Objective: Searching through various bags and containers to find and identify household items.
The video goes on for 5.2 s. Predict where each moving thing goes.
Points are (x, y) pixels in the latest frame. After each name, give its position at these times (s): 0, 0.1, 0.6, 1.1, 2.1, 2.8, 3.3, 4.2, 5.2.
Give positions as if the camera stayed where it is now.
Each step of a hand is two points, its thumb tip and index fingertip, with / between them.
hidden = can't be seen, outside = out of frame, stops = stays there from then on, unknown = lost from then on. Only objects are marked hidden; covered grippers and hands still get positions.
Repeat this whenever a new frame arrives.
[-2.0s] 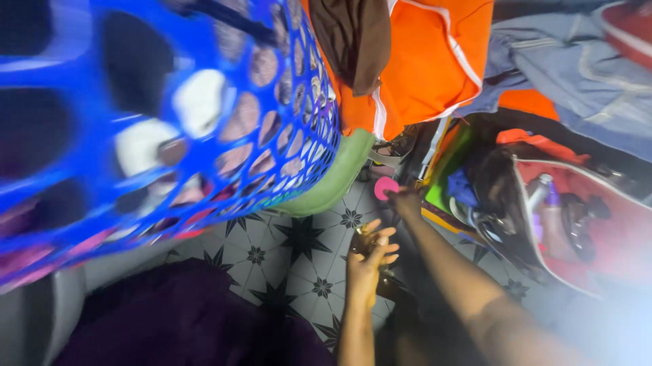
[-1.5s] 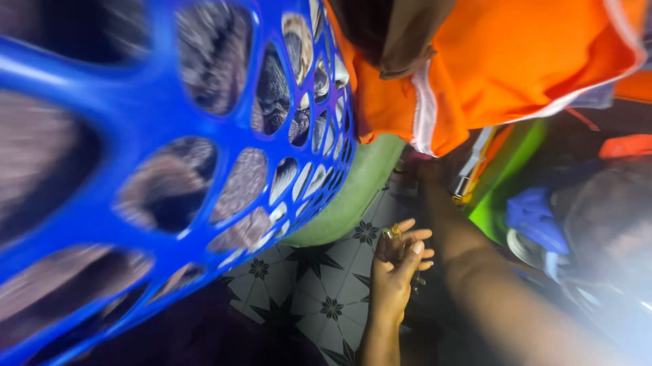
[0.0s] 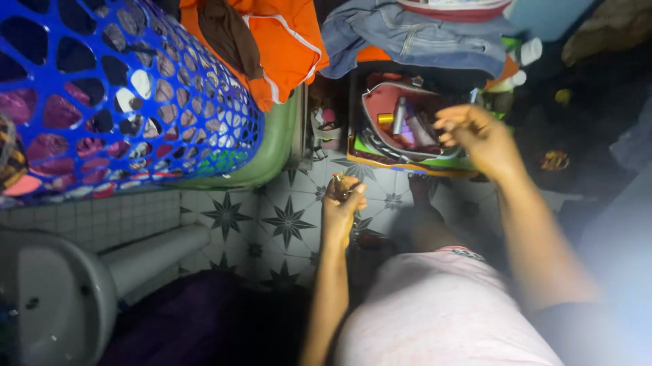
dark sunglasses with gold trim: (345, 189) (346, 185) (383, 151) (379, 153) (399, 141) (415, 130) (432, 131) (346, 164) (360, 171)
small clear plastic packet: hidden hidden hidden (416, 118) (440, 121) (472, 112) (479, 113) (362, 144) (372, 148)
amber-lens sunglasses: hidden hidden hidden hidden hidden hidden hidden (433, 119) (397, 129)
left hand: (362, 187)/(354, 181) (364, 182)/(358, 177) (401, 148)/(392, 142) (399, 149)/(390, 143) (429, 132)/(425, 129) (442, 122)/(436, 116) (467, 127)/(457, 118) (360, 153)/(361, 151) (362, 157)/(371, 142)
right hand: (449, 126)/(442, 118) (457, 121)/(444, 119) (427, 139)/(425, 130) (432, 119)/(421, 118) (460, 127)/(449, 109) (496, 104)/(494, 97) (499, 106)/(499, 104) (438, 127)/(432, 116) (424, 143)/(411, 121)

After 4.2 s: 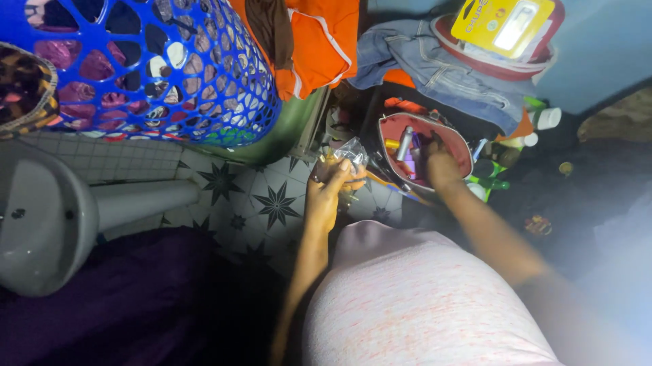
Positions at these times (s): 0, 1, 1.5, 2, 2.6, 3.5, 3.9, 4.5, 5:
dark sunglasses with gold trim: (331, 170) (340, 180) (356, 186) (340, 198) (334, 194) (354, 179) (369, 183) (395, 180) (405, 181)
small clear plastic packet: (350, 156) (357, 163) (368, 162) (347, 175) (343, 173) (361, 156) (374, 161) (399, 158) (413, 159)
amber-lens sunglasses: (432, 149) (384, 153) (384, 179) (360, 190) (353, 187) (374, 174) (387, 176) (412, 175) (423, 175)
clear bottle with purple cap: hidden hidden hidden hidden (416, 150) (559, 105) (495, 141) (552, 122) (557, 143)
left hand: (346, 164)/(348, 162) (346, 168)/(359, 156) (354, 172)/(366, 158) (334, 181)/(347, 168) (327, 182)/(335, 169) (350, 163)/(365, 153) (363, 168)/(374, 158) (389, 165)/(396, 150) (402, 164)/(411, 149)
right hand: (434, 157)/(432, 146) (403, 173)/(397, 149) (405, 172)/(399, 158) (431, 176)/(430, 172) (406, 165)/(416, 132) (536, 115)/(565, 92) (481, 151)/(500, 131) (543, 128)/(566, 105) (575, 136)/(561, 116)

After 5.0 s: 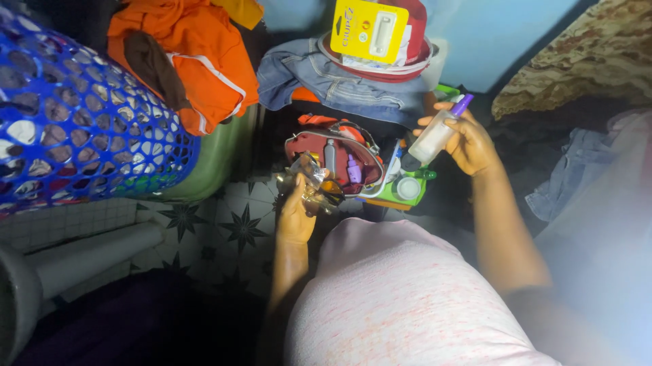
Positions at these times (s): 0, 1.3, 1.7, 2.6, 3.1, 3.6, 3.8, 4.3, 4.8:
dark sunglasses with gold trim: (307, 193) (203, 221) (192, 222) (214, 200) (280, 175) (293, 174) (304, 173) (296, 182) (304, 174)
small clear plastic packet: (310, 171) (203, 196) (193, 200) (215, 175) (287, 151) (296, 149) (309, 148) (298, 155) (311, 151)
amber-lens sunglasses: (323, 184) (212, 211) (203, 210) (231, 188) (300, 165) (309, 164) (322, 164) (312, 169) (323, 165)
clear bottle with purple cap: (439, 131) (283, 155) (260, 159) (294, 128) (402, 103) (471, 46) outside outside (481, 45)
left hand: (299, 178)/(307, 161) (191, 206)/(205, 191) (178, 211)/(186, 200) (200, 187)/(218, 170) (273, 161)/(285, 150) (282, 159)/(299, 146) (294, 156)/(311, 144) (285, 166)/(299, 154) (297, 158)/(313, 147)
right hand: (450, 123)/(438, 105) (276, 147)/(278, 129) (258, 161)/(259, 139) (297, 133)/(304, 110) (404, 106)/(414, 87) (470, 47)/(499, 31) outside outside unknown

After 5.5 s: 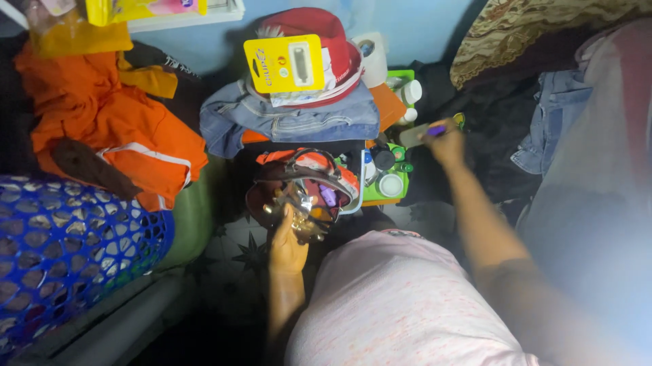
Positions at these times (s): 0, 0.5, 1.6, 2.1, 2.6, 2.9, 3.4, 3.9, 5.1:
dark sunglasses with gold trim: (296, 223) (296, 229) (302, 228) (302, 226) (275, 239) (269, 235) (245, 252) (224, 284) (207, 294)
small clear plastic packet: (298, 198) (299, 208) (303, 206) (304, 202) (272, 216) (270, 210) (234, 229) (214, 260) (202, 271)
amber-lens sunglasses: (312, 210) (313, 220) (319, 219) (319, 216) (290, 224) (285, 220) (255, 234) (233, 266) (219, 281)
clear bottle with purple cap: (421, 134) (404, 152) (433, 110) hidden hidden hidden hidden hidden hidden
slim grey bottle: (299, 191) (299, 191) (299, 191) (299, 191) (299, 191) (299, 191) (299, 191) (302, 182) (340, 207)
left hand: (286, 208)/(298, 190) (285, 217)/(298, 200) (292, 215)/(299, 197) (292, 213)/(296, 191) (261, 226)/(270, 205) (256, 224)/(266, 203) (227, 244)/(236, 223) (204, 276)/(212, 255) (191, 282)/(207, 262)
right hand: (421, 136)/(431, 128) (407, 151)/(413, 146) (429, 115)/(451, 103) unknown

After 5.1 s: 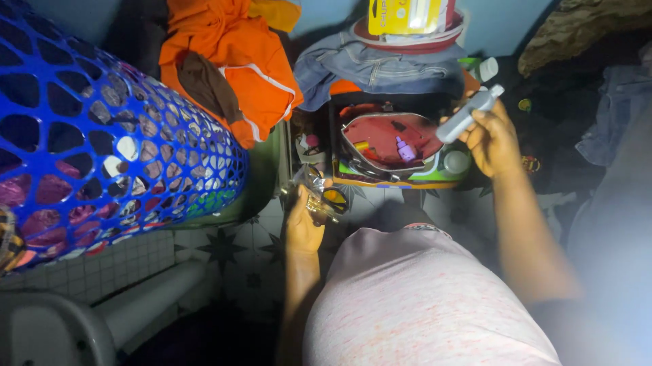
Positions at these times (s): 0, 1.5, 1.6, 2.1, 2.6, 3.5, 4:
dark sunglasses with gold trim: (313, 206) (356, 194) (364, 192) (382, 182) (392, 166) (391, 161) (395, 155)
small clear plastic packet: (311, 182) (342, 171) (350, 165) (374, 154) (384, 139) (380, 134) (385, 130)
amber-lens sunglasses: (326, 194) (365, 174) (374, 172) (396, 162) (408, 148) (398, 141) (403, 135)
slim grey bottle: (470, 114) (437, 144) (440, 143) (453, 136) (473, 119) outside outside
small lilac bottle: (405, 149) (402, 150) (405, 148) (419, 137) (433, 122) outside outside
left hand: (301, 189)/(315, 176) (335, 180)/(358, 160) (342, 177)/(362, 155) (362, 165)/(371, 139) (376, 152)/(388, 128) (374, 148)/(381, 129) (377, 141)/(384, 124)
right hand: (477, 114)/(473, 95) (415, 155)/(410, 140) (415, 155)/(412, 137) (427, 132)/(422, 121) (446, 130)/(436, 103) outside outside

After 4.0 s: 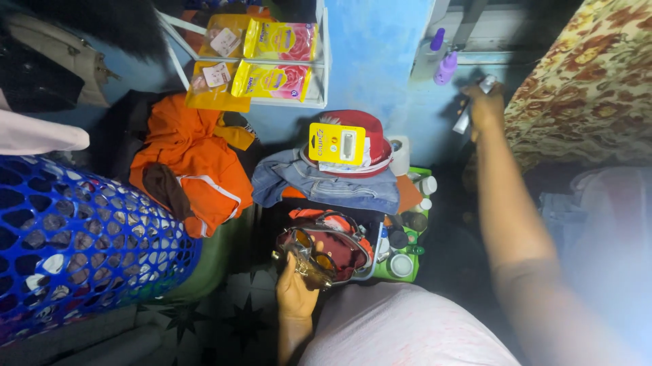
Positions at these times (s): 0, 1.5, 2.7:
dark sunglasses with gold trim: (304, 268) (269, 282) (257, 296)
small clear plastic packet: (298, 245) (259, 260) (253, 272)
amber-lens sunglasses: (314, 251) (277, 262) (268, 286)
slim red plastic item: (311, 258) (311, 258) (279, 251)
left hand: (288, 256)/(300, 239) (250, 271)/(267, 252) (242, 283)/(254, 266)
right hand: (463, 85)/(481, 79) (446, 128)/(468, 109) (293, 265)/(302, 257)

